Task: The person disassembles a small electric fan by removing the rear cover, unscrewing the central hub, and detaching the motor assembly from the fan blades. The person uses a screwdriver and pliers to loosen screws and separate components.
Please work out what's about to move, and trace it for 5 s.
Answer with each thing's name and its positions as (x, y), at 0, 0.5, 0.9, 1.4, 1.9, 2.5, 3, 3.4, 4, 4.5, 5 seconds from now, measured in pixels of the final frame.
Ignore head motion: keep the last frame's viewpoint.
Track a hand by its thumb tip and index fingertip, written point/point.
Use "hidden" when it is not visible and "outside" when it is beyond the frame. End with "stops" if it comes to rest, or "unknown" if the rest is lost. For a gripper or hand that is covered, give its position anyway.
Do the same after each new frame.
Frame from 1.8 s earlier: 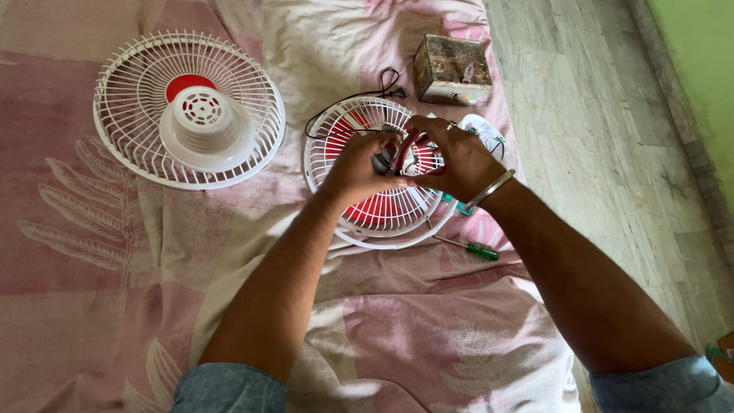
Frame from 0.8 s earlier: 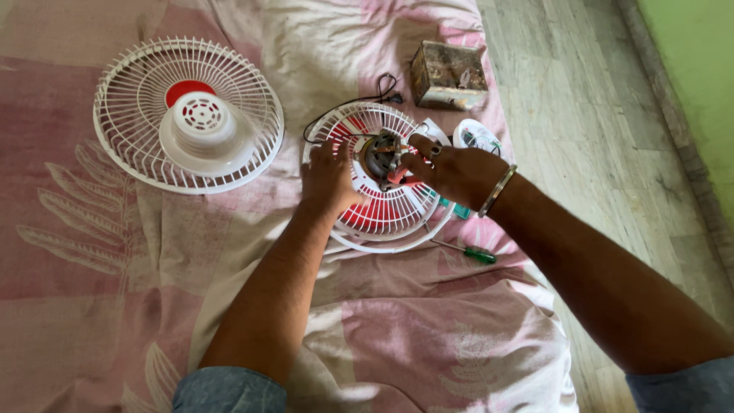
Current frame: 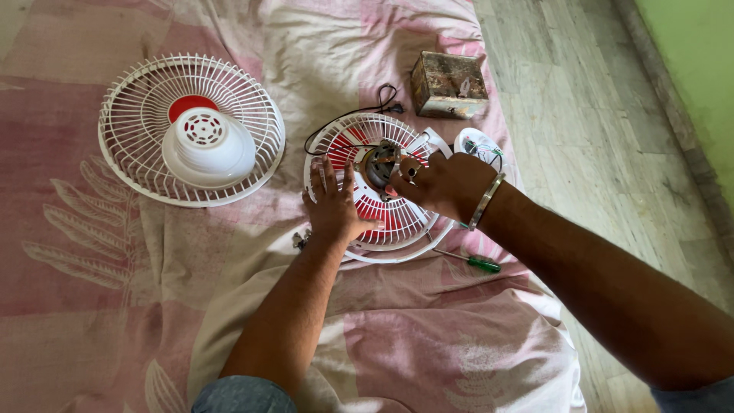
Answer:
red-handled pliers: (393, 188) (396, 193) (399, 197) (402, 203) (404, 184) (400, 186) (403, 192) (405, 190) (404, 177) stops
left hand: (382, 228)/(347, 159) (381, 228)/(346, 159) (407, 210)/(408, 159) (409, 210)/(408, 182) (413, 211)/(403, 169) (405, 200)/(403, 155) (407, 203)/(417, 180) (403, 209)/(412, 176) (407, 205)/(411, 161) (388, 190)/(401, 149) (390, 185)/(399, 173)
right hand: (422, 194)/(396, 181) (430, 193)/(402, 184) (419, 197)/(395, 195) (423, 208)/(395, 214) (417, 211)/(422, 146) (434, 193)/(410, 181) (426, 194)/(399, 200) (426, 194)/(398, 198) (403, 198)/(421, 134) (429, 200)/(424, 135) (425, 183)/(416, 156)

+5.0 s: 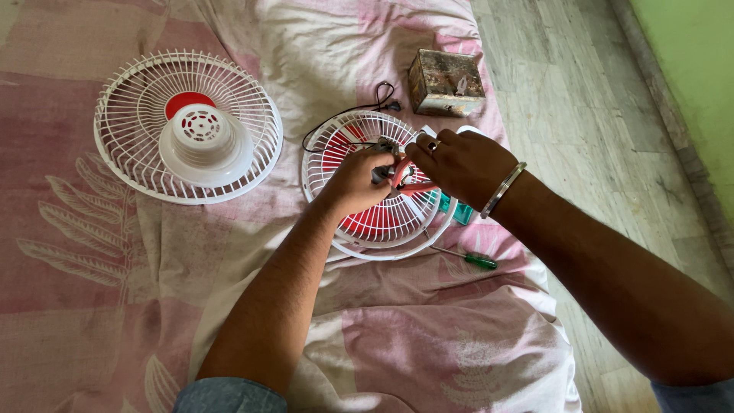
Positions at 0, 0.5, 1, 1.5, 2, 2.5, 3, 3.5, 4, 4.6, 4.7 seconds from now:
left hand: (388, 184)/(396, 171) (394, 200)/(412, 166) (396, 208)/(413, 178) (396, 206)/(410, 175) (400, 202)/(409, 169) (398, 201)/(406, 162) (403, 200)/(403, 165) (404, 190)/(395, 176) (395, 189)/(394, 181) (413, 195)/(408, 156) (413, 196)/(406, 158)
right hand: (423, 181)/(413, 154) (426, 181)/(398, 184) (430, 186)/(401, 198) (429, 189)/(397, 197) (396, 209)/(390, 180) (393, 182)/(431, 137) (422, 192)/(431, 134) (415, 192)/(419, 186) (415, 186)/(430, 168) (396, 196)/(407, 160) (397, 197)/(408, 158)

